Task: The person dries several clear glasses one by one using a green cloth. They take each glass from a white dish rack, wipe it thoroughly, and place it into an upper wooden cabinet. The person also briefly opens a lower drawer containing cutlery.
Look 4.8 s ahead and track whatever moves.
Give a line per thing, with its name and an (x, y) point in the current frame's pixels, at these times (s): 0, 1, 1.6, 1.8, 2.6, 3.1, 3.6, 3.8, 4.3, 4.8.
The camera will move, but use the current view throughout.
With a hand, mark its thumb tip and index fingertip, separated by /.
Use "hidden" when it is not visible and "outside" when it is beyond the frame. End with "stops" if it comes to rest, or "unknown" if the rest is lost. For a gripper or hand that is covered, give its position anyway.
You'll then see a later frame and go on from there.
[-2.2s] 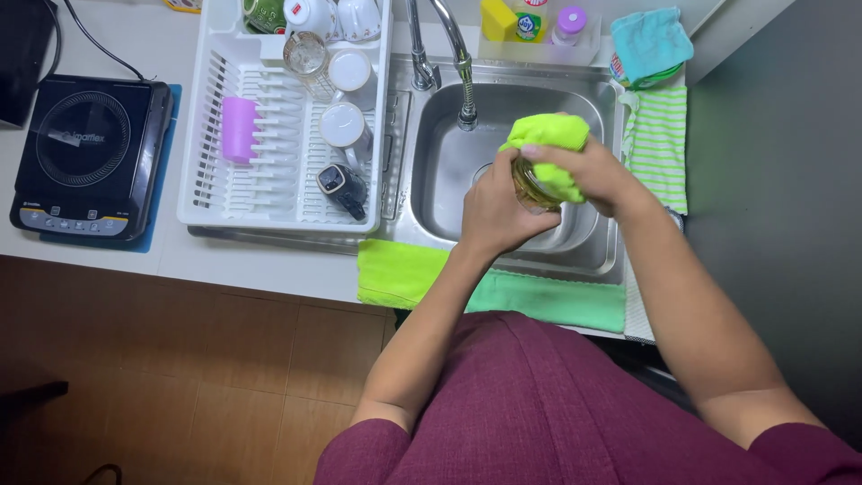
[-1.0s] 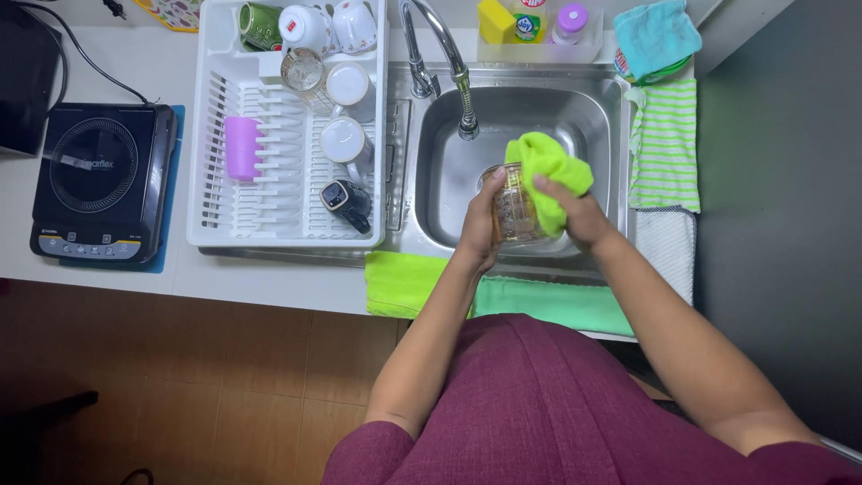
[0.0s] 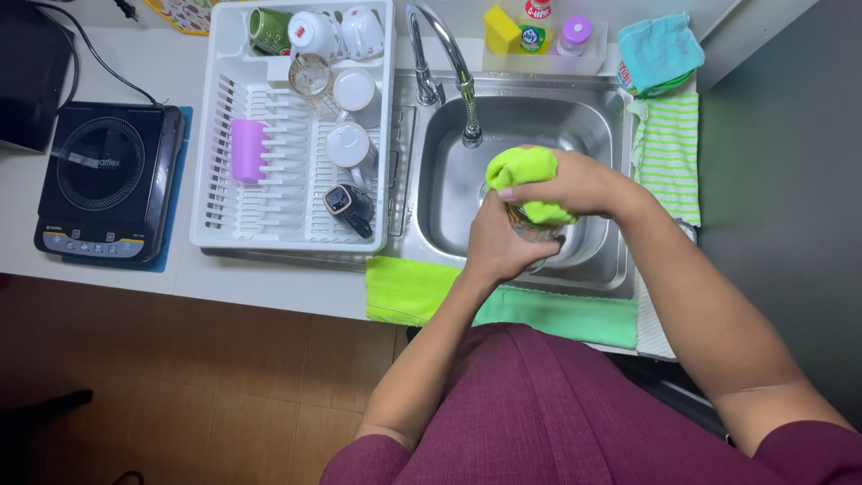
clear drinking glass: (533, 225) (470, 184) (474, 186) (502, 208) (503, 191) (492, 207) (504, 189) (490, 197) (496, 213) (467, 217)
lime green cloth: (527, 181) (508, 184) (517, 200) (534, 175) (541, 173) (528, 175) (541, 159) (523, 183) (522, 175) (499, 194)
left hand: (558, 237)/(526, 188) (466, 163)/(481, 155) (459, 166)/(471, 161) (474, 182)/(494, 174) (479, 164)/(480, 158) (482, 178)/(480, 172) (499, 177)/(501, 170) (491, 182)/(501, 177) (475, 190)/(503, 184) (455, 200)/(457, 188)
right hand: (509, 194)/(503, 173) (502, 216)/(496, 183) (507, 226)/(505, 176) (519, 180)/(508, 156) (533, 173)/(512, 166) (517, 183)/(502, 170) (528, 166)/(517, 157) (510, 207)/(517, 171) (509, 183)/(508, 165) (485, 201)/(489, 168)

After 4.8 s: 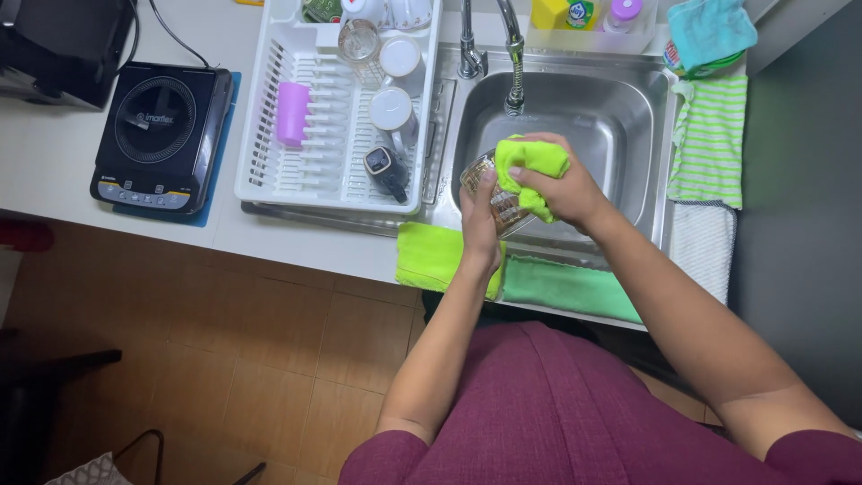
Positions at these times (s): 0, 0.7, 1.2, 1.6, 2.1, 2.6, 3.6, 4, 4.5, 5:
clear drinking glass: (496, 194) (501, 179) (526, 186) (554, 212) (541, 203) (538, 194) (526, 205) (478, 180) (477, 156) (464, 163)
lime green cloth: (531, 170) (546, 177) (571, 198) (564, 174) (565, 154) (559, 146) (560, 165) (566, 208) (493, 203) (492, 219)
left hand: (486, 173)/(488, 166) (510, 165)/(515, 164) (517, 163)/(536, 163) (549, 177)/(550, 176) (531, 174)/(544, 175) (521, 162)/(536, 162) (511, 172)/(524, 175) (440, 161)/(475, 156) (446, 156)/(482, 148) (453, 175)/(457, 155)
right hand: (516, 175)/(522, 143) (529, 201)/(531, 173) (562, 202)/(559, 170) (589, 156)/(546, 164) (564, 156)/(546, 152) (559, 150)/(541, 144) (549, 167)/(534, 160) (559, 214)/(560, 187) (499, 233)/(516, 179) (484, 249)/(467, 219)

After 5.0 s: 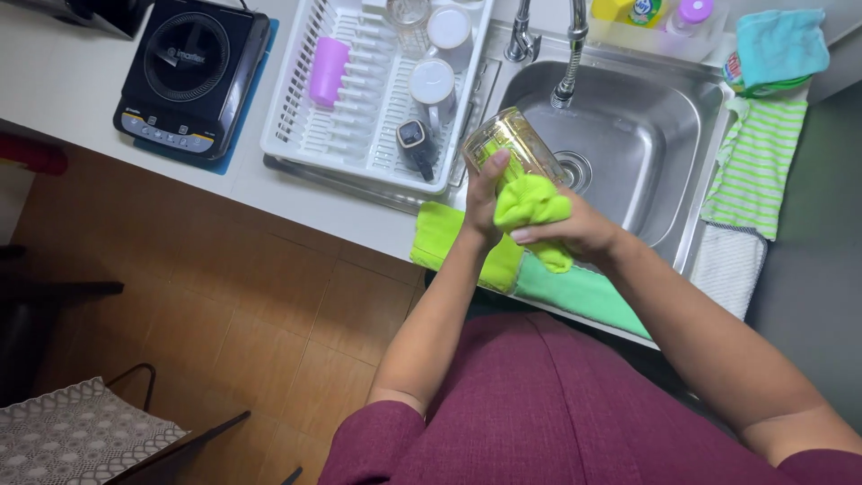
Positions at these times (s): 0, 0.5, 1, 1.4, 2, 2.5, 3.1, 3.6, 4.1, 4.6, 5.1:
clear drinking glass: (512, 151) (522, 168) (530, 167) (538, 171) (546, 190) (543, 204) (536, 186) (541, 165) (559, 176) (558, 182) (575, 161)
lime green cloth: (532, 213) (512, 226) (520, 227) (526, 228) (530, 238) (568, 269) (585, 255) (573, 228) (561, 221) (562, 227) (569, 222)
left hand: (500, 160)/(505, 142) (491, 138)/(505, 127) (516, 156)/(525, 124) (515, 165)/(529, 136) (520, 188)/(544, 135) (493, 197)/(550, 150) (494, 164)/(527, 121) (516, 158)/(517, 115) (534, 140)/(541, 133) (530, 131)/(553, 133) (561, 150)/(561, 121)
right hand: (519, 242)/(504, 208) (510, 257)/(503, 177) (512, 260)/(512, 174) (520, 262)/(519, 173) (523, 269)/(523, 185) (550, 286)/(545, 193) (604, 281)/(575, 244) (543, 258)/(546, 224) (553, 230)/(561, 192) (551, 229)/(561, 199) (559, 233)/(576, 194)

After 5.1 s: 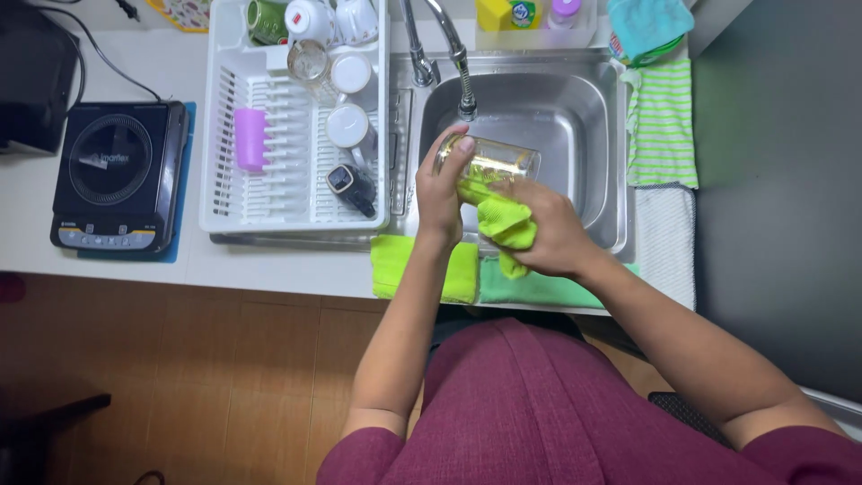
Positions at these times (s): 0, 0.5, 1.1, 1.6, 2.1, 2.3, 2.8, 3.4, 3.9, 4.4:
clear drinking glass: (490, 166) (515, 149) (522, 131) (505, 98) outside hidden hidden hidden hidden hidden
lime green cloth: (502, 221) (571, 192) (574, 167) (552, 151) outside hidden hidden hidden hidden hidden
left hand: (472, 160)/(468, 134) (518, 143)/(514, 97) (510, 119)/(514, 77) (495, 109)/(470, 53) outside unknown
right hand: (497, 233)/(499, 194) (553, 189)/(542, 175) (551, 165)/(552, 147) (544, 135)/(541, 112) outside unknown

